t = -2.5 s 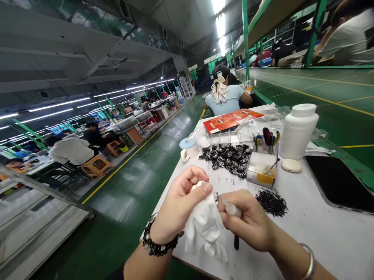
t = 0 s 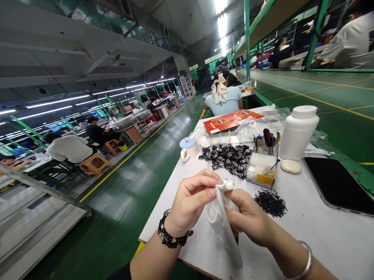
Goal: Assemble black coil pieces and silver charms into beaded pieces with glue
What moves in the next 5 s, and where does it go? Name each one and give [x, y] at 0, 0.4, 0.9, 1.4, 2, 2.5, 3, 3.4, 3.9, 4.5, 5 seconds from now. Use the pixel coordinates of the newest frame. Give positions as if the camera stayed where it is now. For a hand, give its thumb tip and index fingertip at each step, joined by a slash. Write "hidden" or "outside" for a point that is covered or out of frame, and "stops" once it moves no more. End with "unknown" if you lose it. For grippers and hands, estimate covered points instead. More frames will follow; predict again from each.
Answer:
white tissue: [222, 219] [223, 218] [227, 219] [204, 207] [220, 235] [224, 243] [222, 248] [203, 239] [219, 237] [216, 224] [230, 228]
small translucent glue bottle: [231, 206] [230, 206] [231, 206] [231, 210] [236, 225] [236, 227] [235, 226] [239, 219] [237, 223] hidden hidden
left hand: [220, 192]/[222, 187] [220, 193]/[220, 192] [220, 192]/[219, 193] [199, 181]/[201, 183] [227, 220]/[232, 220] [229, 230]/[232, 233] [225, 225]/[229, 229] [177, 198]/[178, 198] [223, 212]/[226, 210] [231, 226]/[236, 221] [232, 224]/[235, 224]
right hand: [219, 216]/[224, 222] [219, 214]/[219, 219] [221, 214]/[213, 214] [219, 218]/[228, 226] [227, 240]/[239, 239] [220, 242]/[232, 232] [220, 238]/[235, 236] [235, 235]/[243, 231] [229, 237]/[240, 237] [217, 218]/[226, 228] [220, 213]/[232, 223]

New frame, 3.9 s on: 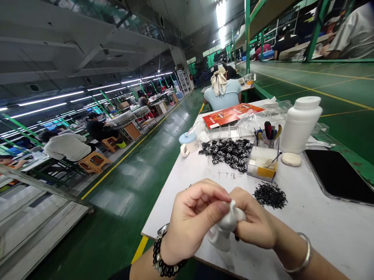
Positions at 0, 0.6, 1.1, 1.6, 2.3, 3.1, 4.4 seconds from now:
white tissue: [224, 229] [219, 217] [234, 220] [237, 217] [238, 217] [222, 223] [231, 233]
small translucent glue bottle: [240, 215] hidden hidden hidden hidden [241, 202] [242, 211]
left hand: [227, 205]/[230, 203] [235, 219]/[241, 213] [236, 216]/[240, 217] [233, 214]/[239, 212] [234, 211]/[239, 211] [214, 195]/[208, 182] [223, 205]/[216, 202]
right hand: [232, 229]/[243, 228] [219, 211]/[229, 220] [223, 206]/[234, 216] [225, 202]/[237, 216] [226, 200]/[237, 214] [230, 197]/[234, 208] [230, 205]/[234, 216]

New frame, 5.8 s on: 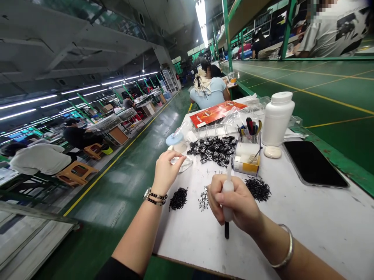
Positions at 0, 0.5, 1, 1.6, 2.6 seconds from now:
white tissue: [184, 164] [176, 164] [176, 164] [176, 164] hidden
small translucent glue bottle: [228, 198] [227, 197] [221, 198] [216, 193] [207, 182]
left hand: [184, 157]/[183, 160] [196, 162]/[200, 160] [214, 177]/[218, 180] [208, 177]/[212, 180] [191, 155]/[194, 158]
right hand: [214, 198]/[219, 203] [213, 198]/[218, 202] [212, 205]/[217, 209] [212, 198]/[217, 200] [214, 166]/[199, 176]

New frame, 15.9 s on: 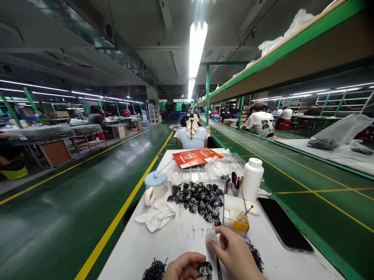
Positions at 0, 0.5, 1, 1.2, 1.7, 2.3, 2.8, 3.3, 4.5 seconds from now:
small translucent glue bottle: [212, 238] [214, 240] [227, 236] [236, 227] [248, 252] [242, 254] [243, 254] [244, 255] [248, 239]
black and silver beaded piece: hidden hidden [204, 270] [202, 265] [210, 278] outside stops
right hand: [212, 239]/[214, 238] [213, 242]/[217, 243] [225, 229]/[225, 239] [236, 220]/[237, 229] [242, 249]/[243, 250] [236, 252]/[239, 258] [236, 254]/[240, 258] [237, 257]/[240, 257] [243, 235]/[248, 237]

